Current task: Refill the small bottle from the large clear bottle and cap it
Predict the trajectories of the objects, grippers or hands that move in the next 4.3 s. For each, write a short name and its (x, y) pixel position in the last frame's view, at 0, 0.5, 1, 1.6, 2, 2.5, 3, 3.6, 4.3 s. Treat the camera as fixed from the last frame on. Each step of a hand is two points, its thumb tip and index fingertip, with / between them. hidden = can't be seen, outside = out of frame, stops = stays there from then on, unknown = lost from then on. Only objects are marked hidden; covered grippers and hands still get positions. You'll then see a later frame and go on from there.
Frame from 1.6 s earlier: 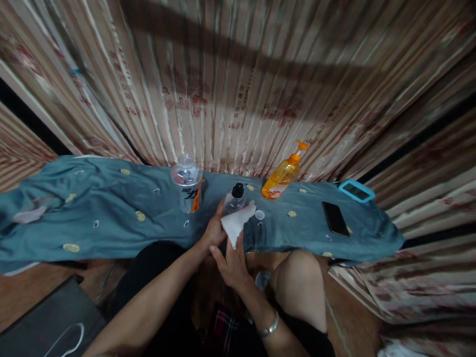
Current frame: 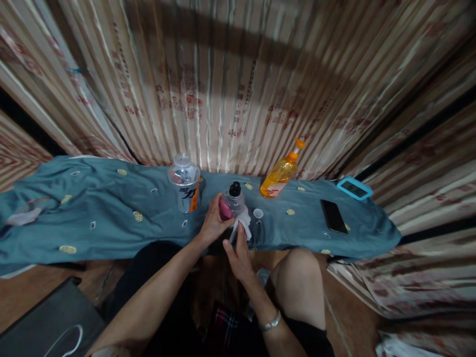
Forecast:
small clear pump bottle with pink label and black top: (232, 206) (228, 207) (223, 201) (223, 186) (236, 180) (285, 188) (283, 194) (283, 190) (279, 187)
white tissue: (242, 224) (245, 199) (236, 210) (225, 223) stops
right hand: (224, 240)/(236, 222) (232, 221)/(242, 202) unknown

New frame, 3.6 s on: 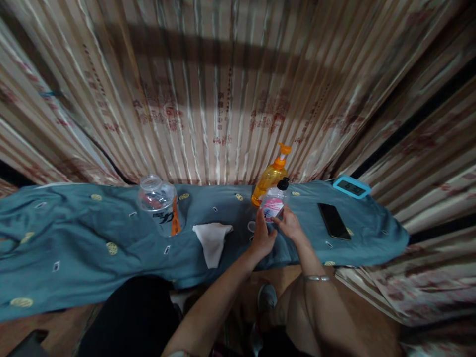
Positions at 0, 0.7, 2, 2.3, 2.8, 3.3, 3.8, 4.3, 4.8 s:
small clear pump bottle with pink label and black top: (274, 201) (262, 206) stops
white tissue: (212, 241) (212, 241) (212, 241) (212, 241) (212, 241) (212, 241) (212, 241) (210, 233) (198, 197)
large clear bottle with orange label: (161, 206) (161, 206) (183, 204) (188, 209) (185, 215) (184, 215) (183, 215) (186, 208) (187, 212)
white bottle cap: (251, 226) (251, 226) (205, 195) (204, 197) (200, 206) (202, 205) (202, 204) (200, 192) (192, 188)
left hand: (274, 232)/(265, 209) (244, 234)/(243, 213) (192, 214)/(170, 193) (199, 216)/(178, 195) (196, 223)/(183, 199) (196, 223)/(184, 199) (198, 220)/(182, 198) (199, 218)/(172, 194) (197, 221)/(179, 200)
right hand: (273, 217)/(275, 210) (255, 236)/(258, 221) (204, 205)/(203, 191) (205, 207)/(200, 184) (204, 214)/(193, 201) (199, 214)/(201, 200) (198, 210)/(205, 200) (199, 255)/(198, 238) (201, 204)/(200, 192)

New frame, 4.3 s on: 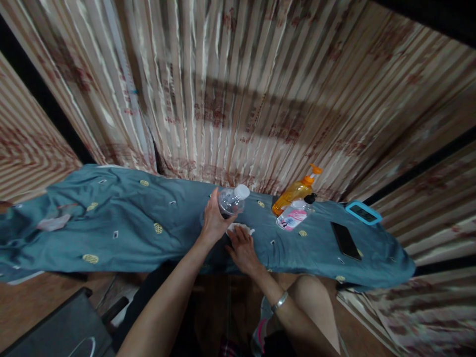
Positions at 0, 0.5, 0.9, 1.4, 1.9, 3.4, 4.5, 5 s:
white tissue: (239, 229) (247, 195) (248, 201) (241, 205) hidden (224, 216) (234, 198) (249, 208)
large clear bottle with orange label: (227, 203) (228, 207) (230, 208) (227, 207) (238, 213) (212, 204) (220, 215) (205, 209)
white bottle cap: (242, 191) (236, 187) (236, 190) (229, 183) (245, 196) (210, 183) (220, 189) (189, 177)
left hand: (236, 214)/(218, 189) (235, 215)/(223, 195) (236, 218)/(226, 195) (232, 213)/(218, 195) (242, 226)/(233, 202) (223, 211)/(205, 197) (226, 218)/(213, 197) (207, 204)/(196, 192)
right hand: (228, 246)/(227, 231) (249, 201)/(245, 191) (251, 196)/(239, 198) (244, 200)/(235, 199) unknown

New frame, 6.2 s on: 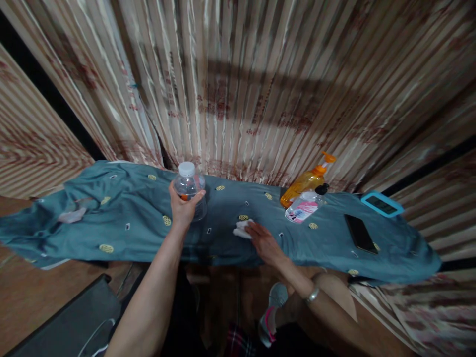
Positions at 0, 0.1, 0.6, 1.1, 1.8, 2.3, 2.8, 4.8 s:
white tissue: (242, 229) (261, 214) (216, 185) (239, 205) (282, 242) (216, 235) (215, 206) (248, 234)
large clear bottle with orange label: (190, 191) (189, 192) (182, 189) (179, 190) (186, 189) (186, 190) hidden (194, 192)
white bottle cap: (187, 169) (184, 171) (175, 167) (172, 167) (183, 168) (183, 167) hidden (192, 167)
left hand: (204, 192)/(179, 178) (202, 193)/(177, 179) (194, 189)/(171, 177) (195, 189)/(169, 177) (202, 190)/(175, 176) (202, 193)/(174, 177) unknown
right hand: (252, 239)/(242, 229) (266, 223)/(261, 215) (215, 191)/(217, 185) unknown

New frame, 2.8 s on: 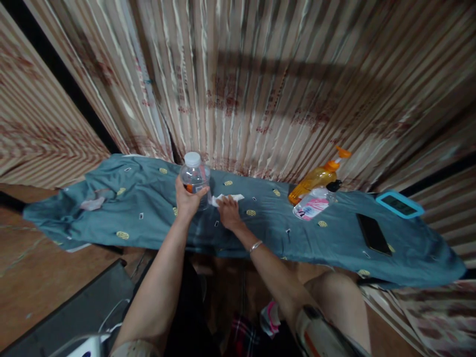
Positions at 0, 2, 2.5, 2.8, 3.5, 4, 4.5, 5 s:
white tissue: (223, 199) (255, 227) (255, 227) (255, 227) (255, 227) hidden hidden hidden
black smartphone: (373, 234) (375, 232) (376, 238) (397, 277) (283, 213) (267, 214) stops
right hand: (221, 209)/(217, 202) (364, 238)/(393, 242) (364, 242)/(381, 242) (392, 274)/(384, 271) (276, 231)/(280, 212) (266, 231)/(277, 214) (264, 233)/(261, 229) (266, 231)/(263, 230)

